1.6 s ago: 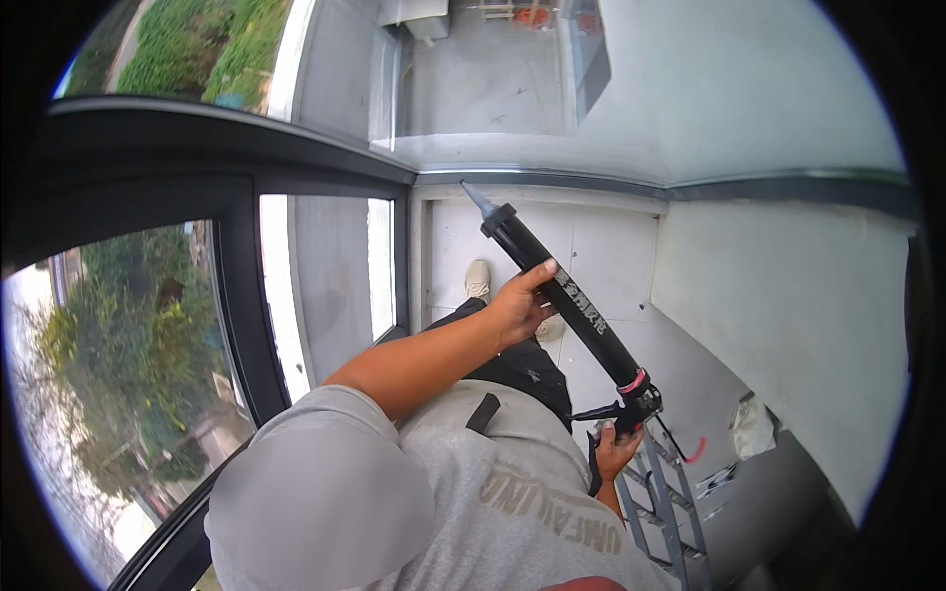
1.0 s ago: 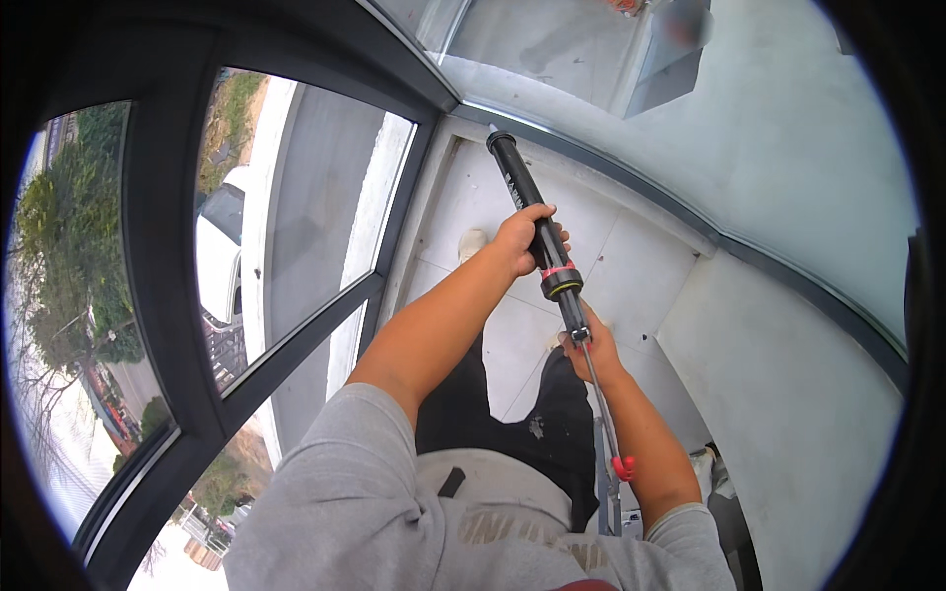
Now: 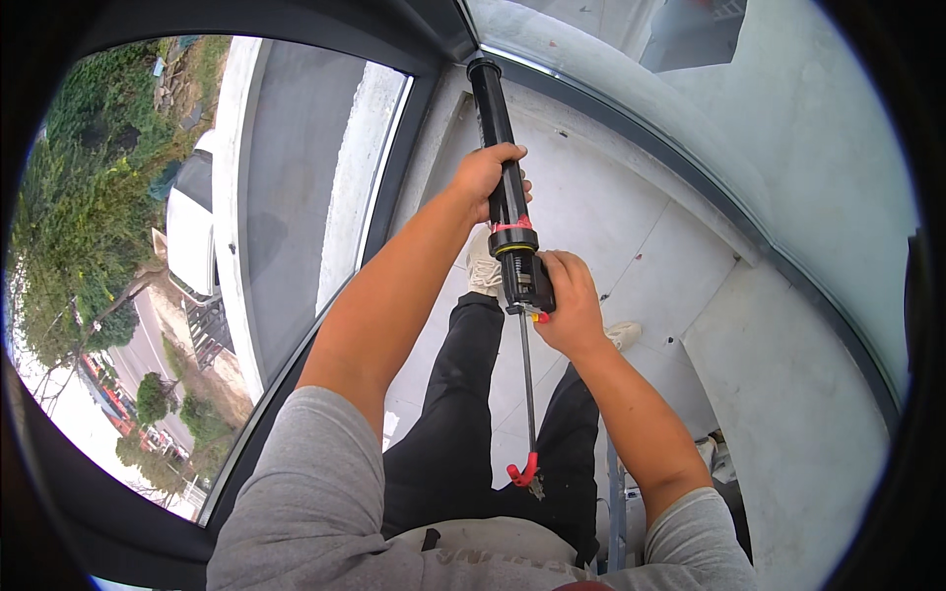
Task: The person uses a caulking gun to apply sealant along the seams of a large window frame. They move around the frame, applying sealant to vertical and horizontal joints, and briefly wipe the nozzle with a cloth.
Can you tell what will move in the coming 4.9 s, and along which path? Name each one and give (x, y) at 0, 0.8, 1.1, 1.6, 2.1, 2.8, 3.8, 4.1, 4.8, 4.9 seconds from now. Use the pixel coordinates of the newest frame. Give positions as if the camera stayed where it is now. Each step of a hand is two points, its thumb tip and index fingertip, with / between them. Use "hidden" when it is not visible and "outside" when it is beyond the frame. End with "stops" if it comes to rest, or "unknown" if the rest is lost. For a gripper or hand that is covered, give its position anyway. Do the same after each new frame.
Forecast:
black caulking gun: (507, 199) (490, 182) (524, 195) (617, 252) (688, 305) (731, 347) (740, 350) (748, 358) (687, 313) (674, 307)
left hand: (523, 151)/(517, 162) (505, 135)/(507, 152) (539, 150)/(540, 164) (633, 207)/(627, 214) (703, 267)/(694, 272) (748, 319)/(739, 319) (760, 338)/(747, 326) (760, 342)/(747, 315) (708, 294)/(695, 275) (699, 287)/(687, 270)
right hand: (541, 299)/(545, 255) (535, 297)/(544, 269) (564, 315)/(578, 292) (639, 355)/(655, 340) (693, 380)/(707, 379) (726, 412)/(735, 413) (695, 396)/(704, 386) (714, 385)/(719, 370) (618, 353)/(626, 340) (597, 349)/(606, 334)

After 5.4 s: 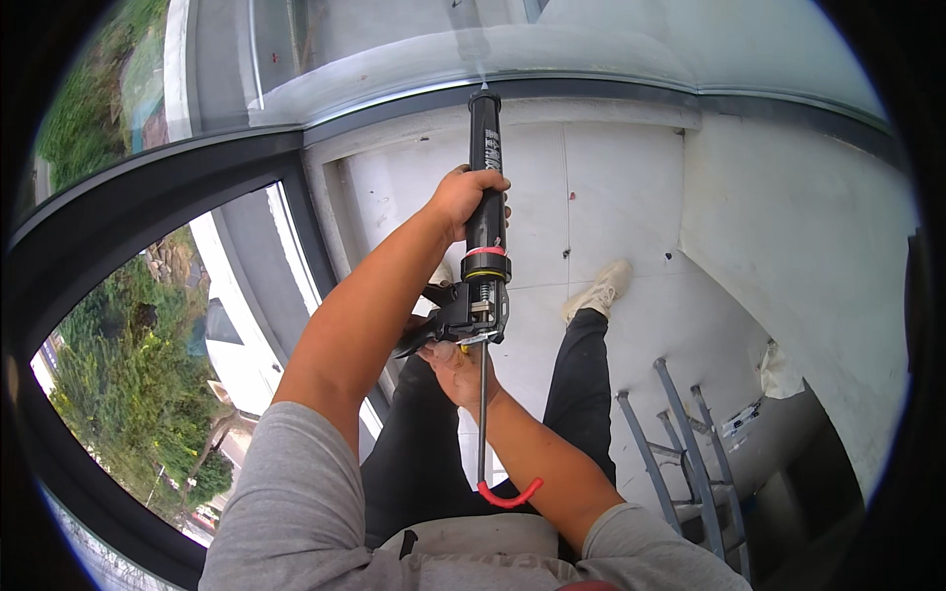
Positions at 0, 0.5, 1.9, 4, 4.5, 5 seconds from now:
black caulking gun: (485, 225) (409, 284) (444, 546) (426, 582) (442, 573) (431, 561)
dark-framed glass window sash: outside outside outside (213, 582) outside hidden
left hand: (506, 182)/(499, 182) (386, 245)/(405, 250) (387, 505)/(399, 500) (435, 584)/(420, 578) (445, 576)/(432, 569) (450, 563)/(425, 554)
right hand: (439, 348)/(425, 317) (467, 383)/(459, 384) outside unknown

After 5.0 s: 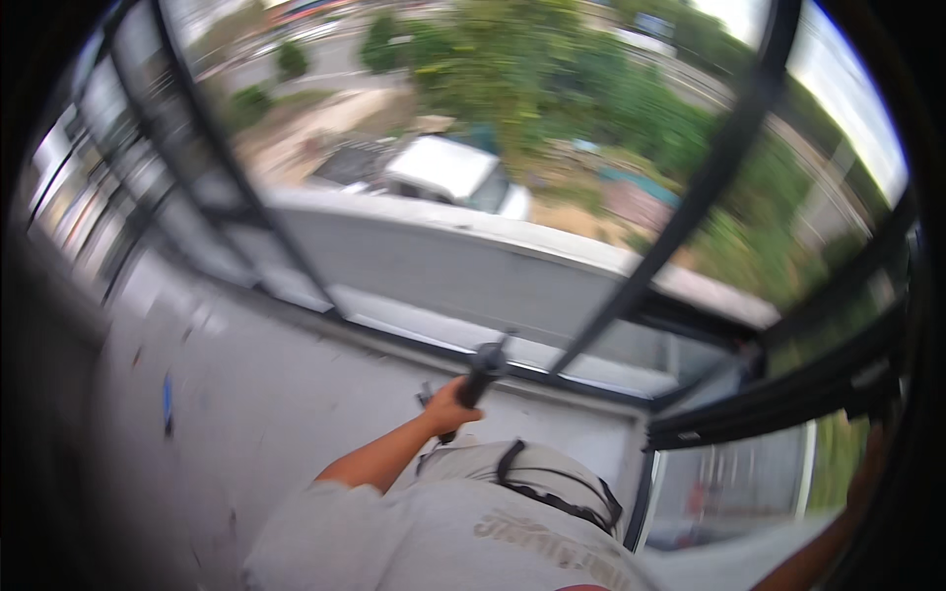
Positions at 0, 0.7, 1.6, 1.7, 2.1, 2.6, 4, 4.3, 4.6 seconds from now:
black caulking gun: (470, 390) (533, 409) (623, 415) (638, 414) (687, 429) (684, 487) (825, 506) hidden hidden
dark-framed glass window sash: (806, 222) (855, 425) (843, 437) stops
left hand: (481, 417)/(473, 386) (538, 431)/(540, 410) (628, 444)/(630, 421) (645, 444)/(649, 419) (689, 456)/(687, 440) (724, 465)/(708, 477) (867, 435)/(868, 446) unknown

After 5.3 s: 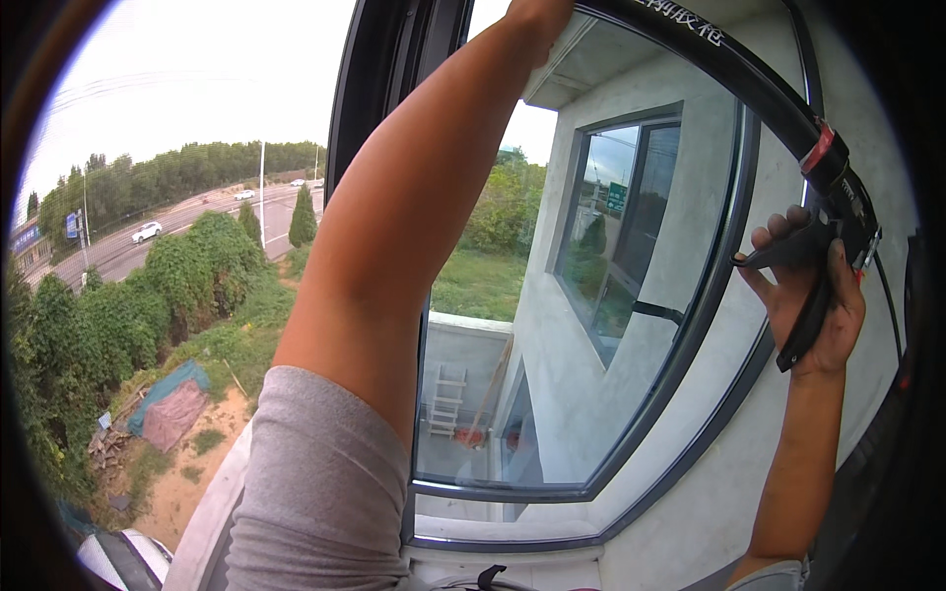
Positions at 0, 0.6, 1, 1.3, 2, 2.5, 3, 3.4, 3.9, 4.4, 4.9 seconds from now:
black caulking gun: (746, 74) (768, 62) (778, 73) (736, 128) (603, 380) (533, 487) (525, 524) (524, 551) (526, 554) (542, 540) (603, 534)
left hand: outside outside outside (566, 21)/(586, 30) (523, 261)/(522, 275) (484, 407)/(488, 409) (490, 461)/(482, 451) (497, 492)/(487, 481) (480, 499)/(481, 495) (460, 473)/(483, 477) (542, 482)/(560, 489)
right hand: (846, 250)/(795, 209) (865, 215)/(807, 176) (866, 230)/(825, 218) (831, 348)/(795, 329) (650, 552)/(649, 532) outside/(581, 585) outside outside outside outside outside

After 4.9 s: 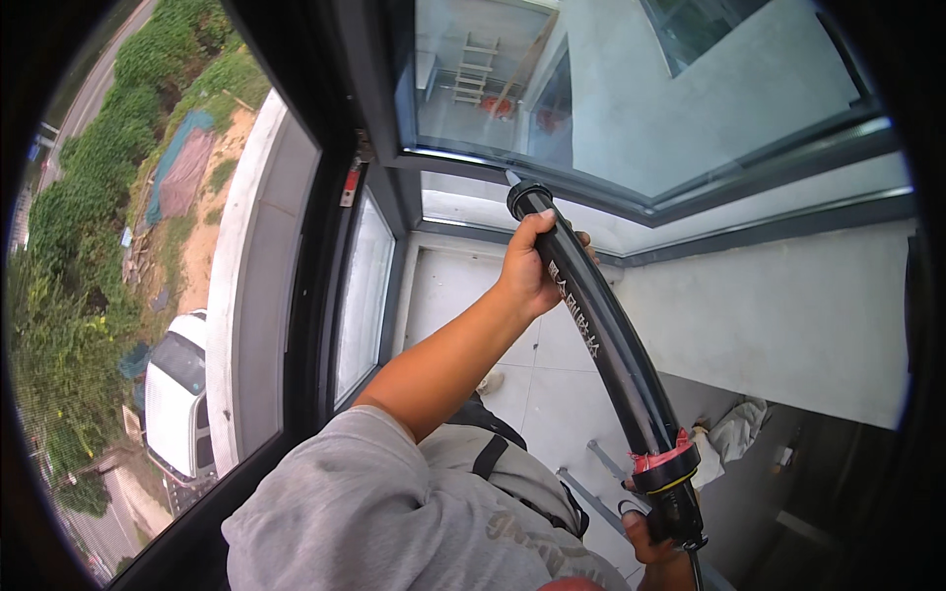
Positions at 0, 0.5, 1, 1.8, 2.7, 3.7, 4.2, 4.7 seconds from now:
black caulking gun: (603, 328) (674, 353) (685, 355) (684, 400) hidden hidden hidden hidden
left hand: (548, 213)/(570, 228) (644, 249)/(653, 263) (669, 257)/(678, 275) (664, 309)/(656, 323) unknown
right hand: (627, 518)/(644, 483) (672, 503)/(696, 467) (678, 500)/(694, 465) (724, 534)/(691, 512) (813, 493)/(867, 418) unknown

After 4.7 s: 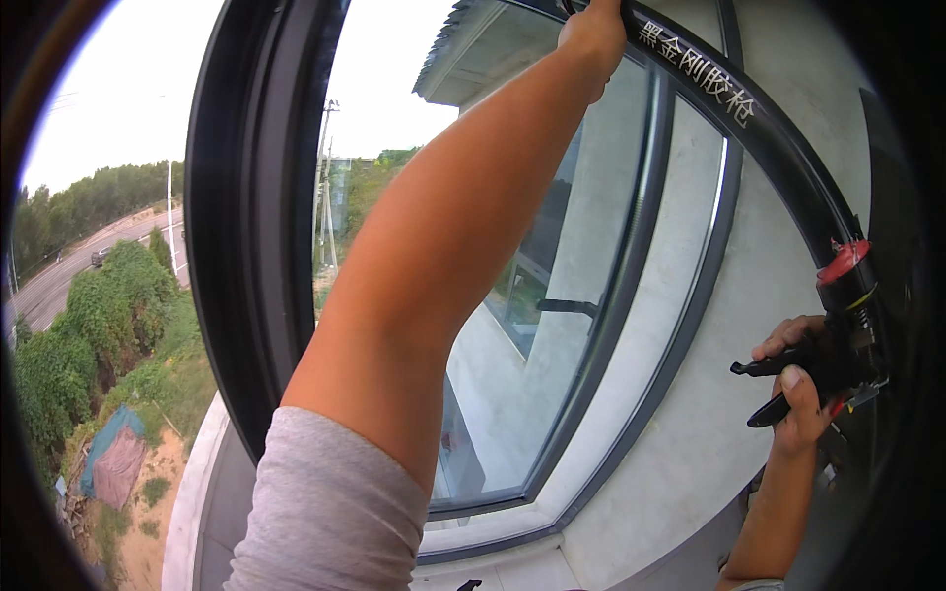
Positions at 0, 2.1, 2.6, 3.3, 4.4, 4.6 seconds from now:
black caulking gun: (761, 133) (825, 124) (744, 383) (601, 560) outside outside
left hand: outside/(626, 36) (723, 70)/(748, 90) (682, 244)/(706, 280) (597, 458)/(603, 479) (546, 528)/(539, 541) (545, 529)/(542, 544)

